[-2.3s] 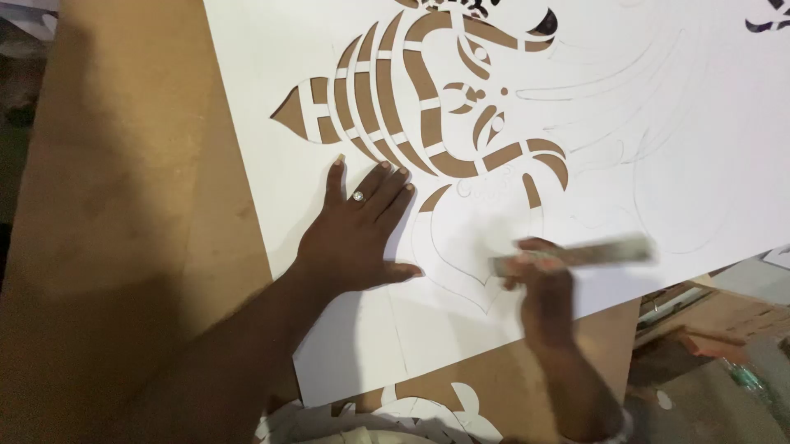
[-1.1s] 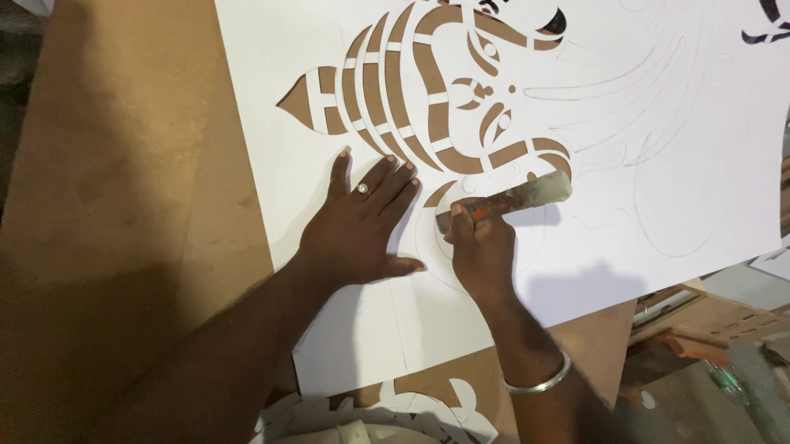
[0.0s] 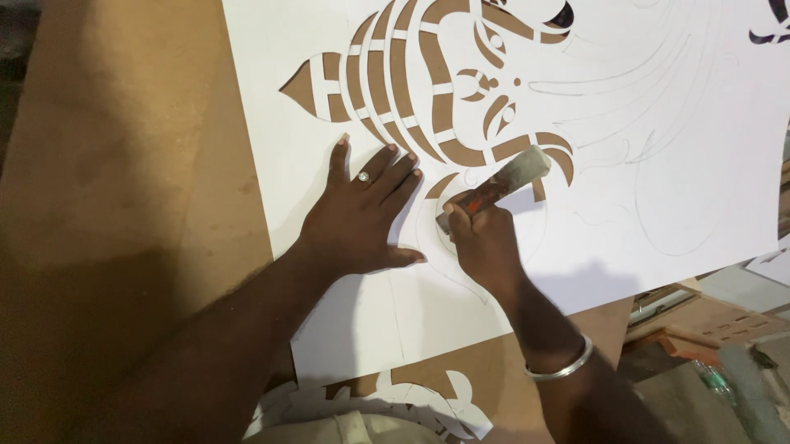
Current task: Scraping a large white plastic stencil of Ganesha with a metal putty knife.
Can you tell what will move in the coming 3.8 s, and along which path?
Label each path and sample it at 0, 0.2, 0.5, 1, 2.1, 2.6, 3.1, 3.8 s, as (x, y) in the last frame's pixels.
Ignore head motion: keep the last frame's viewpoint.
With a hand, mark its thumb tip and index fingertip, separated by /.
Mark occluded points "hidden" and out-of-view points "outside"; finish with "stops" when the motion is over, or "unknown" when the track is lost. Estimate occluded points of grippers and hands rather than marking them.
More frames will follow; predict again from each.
metal putty knife: (495, 190) (493, 193) (490, 196) (485, 205) (487, 213) (498, 200) (494, 199) (487, 192)
left hand: (417, 263)/(413, 173) (415, 262)/(413, 173) (416, 262)/(411, 173) (415, 260)/(412, 171) (416, 234)/(414, 165) (403, 203)/(408, 162) stops
right hand: (451, 206)/(450, 224) (449, 212)/(452, 231) (450, 219)/(455, 234) (453, 229)/(453, 236) (467, 247)/(469, 246) (446, 201)/(437, 215) (444, 198)/(435, 215) (438, 199)/(431, 225)

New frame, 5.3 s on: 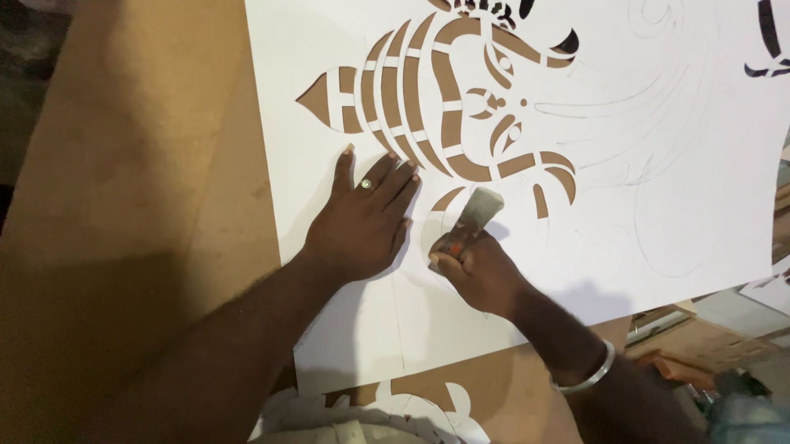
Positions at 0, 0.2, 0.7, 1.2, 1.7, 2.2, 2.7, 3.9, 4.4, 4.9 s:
metal putty knife: (468, 227) (467, 231) (465, 240) (466, 251) (468, 256) (521, 240) (521, 233) (573, 278) (567, 295) (562, 288)
left hand: (406, 222)/(412, 179) (405, 220)/(412, 179) (406, 218)/(412, 176) (405, 219)/(410, 176) (406, 217)/(411, 175) (408, 229)/(411, 177) (423, 268)/(436, 197) (424, 361)/(431, 312) (442, 359)/(450, 301) (443, 361)/(458, 298)
right hand: (436, 257)/(440, 262) (436, 261)/(444, 269) (443, 272)/(451, 276) (450, 280)/(452, 280) (454, 285)/(451, 281) (472, 263)/(469, 270) (476, 259)/(472, 265) (522, 270)/(515, 259) (515, 294)/(509, 293) (511, 285)/(505, 288)

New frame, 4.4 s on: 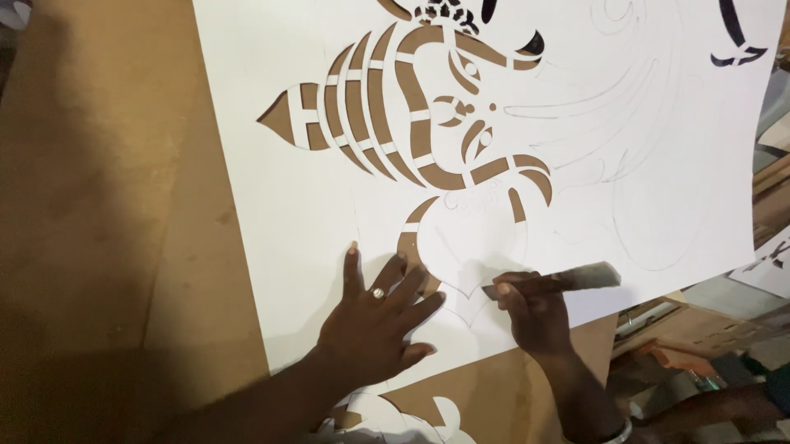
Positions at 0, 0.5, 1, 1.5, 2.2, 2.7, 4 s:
metal putty knife: (553, 282) (548, 277) (532, 267) (537, 270) (551, 267) (537, 259) (544, 301)

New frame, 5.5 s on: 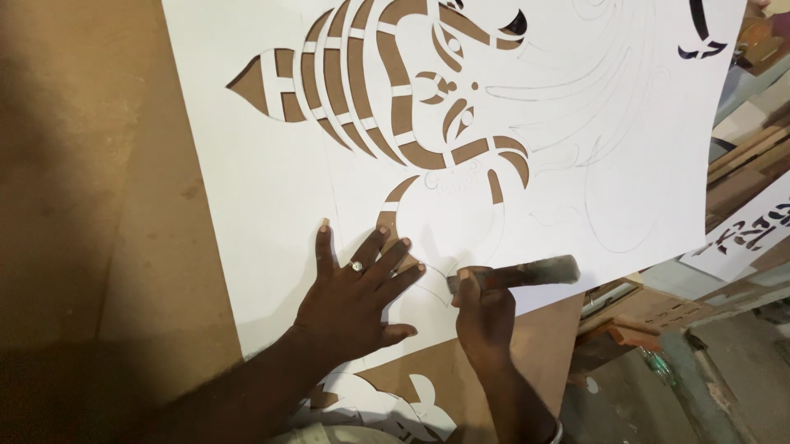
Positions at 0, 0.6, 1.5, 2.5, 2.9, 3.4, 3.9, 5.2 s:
metal putty knife: (515, 276) (534, 299) (533, 295) (520, 297) (515, 298) (516, 255) (479, 206) (474, 188)
large white Ganesha stencil sheet: (475, 148) (475, 148) (475, 148) (475, 148) (475, 148) (481, 136) (479, 118) (479, 108)
left hand: (412, 334)/(417, 266) (412, 336)/(420, 265) (414, 335)/(419, 266) (416, 332)/(422, 262) (416, 332)/(423, 261) (404, 322)/(416, 249) (391, 304)/(408, 227) (394, 294)/(410, 218)
right hand: (466, 277)/(459, 282) (488, 285)/(478, 285) (486, 285)/(473, 290) (474, 301)/(465, 301) (469, 306)/(462, 309) (464, 263)/(461, 258) (435, 227)/(434, 230) (439, 221)/(440, 223)

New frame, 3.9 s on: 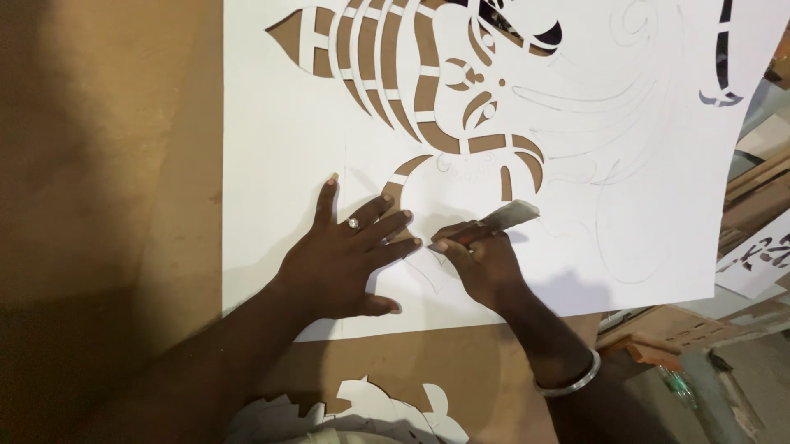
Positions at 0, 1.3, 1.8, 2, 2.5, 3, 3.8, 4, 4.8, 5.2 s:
metal putty knife: (485, 227) (481, 209) (485, 211) (486, 208) (479, 224) (471, 225) (453, 214) (455, 217) (468, 224) (476, 231)
right hand: (441, 243)/(439, 246) (445, 238)/(445, 241) (447, 242)/(453, 248) (451, 243)/(457, 253) (433, 251)/(435, 250) (425, 254)/(429, 253) (420, 247)/(433, 251) (423, 249)/(430, 252) (434, 255)/(441, 256) (439, 261)/(449, 265)

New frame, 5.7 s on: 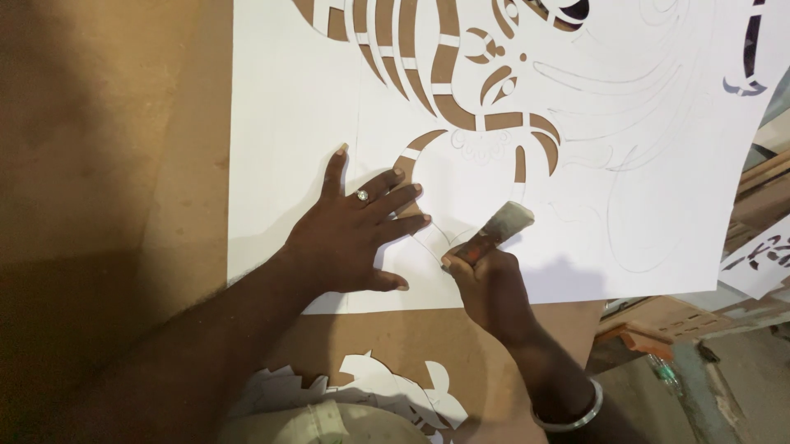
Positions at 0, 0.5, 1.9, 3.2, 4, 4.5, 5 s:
metal putty knife: (490, 234) (493, 241) (531, 294) (549, 317) (626, 315) (672, 314) (564, 206)
large white Ganesha stencil sheet: (510, 121) (510, 121) (510, 121) (510, 121) (518, 124) (486, 128) (475, 133)
left hand: (399, 293)/(425, 219) (398, 293)/(425, 219) (433, 272)/(436, 247) (397, 250)/(411, 207) (414, 255)/(423, 196) (436, 258)/(453, 206) (438, 254)/(456, 198)
right hand: (445, 264)/(455, 269) (450, 262)/(455, 277) (473, 277)/(469, 269) (504, 294)/(495, 283) (639, 308)/(656, 320) (626, 271)/(618, 266) (515, 200)/(509, 202)

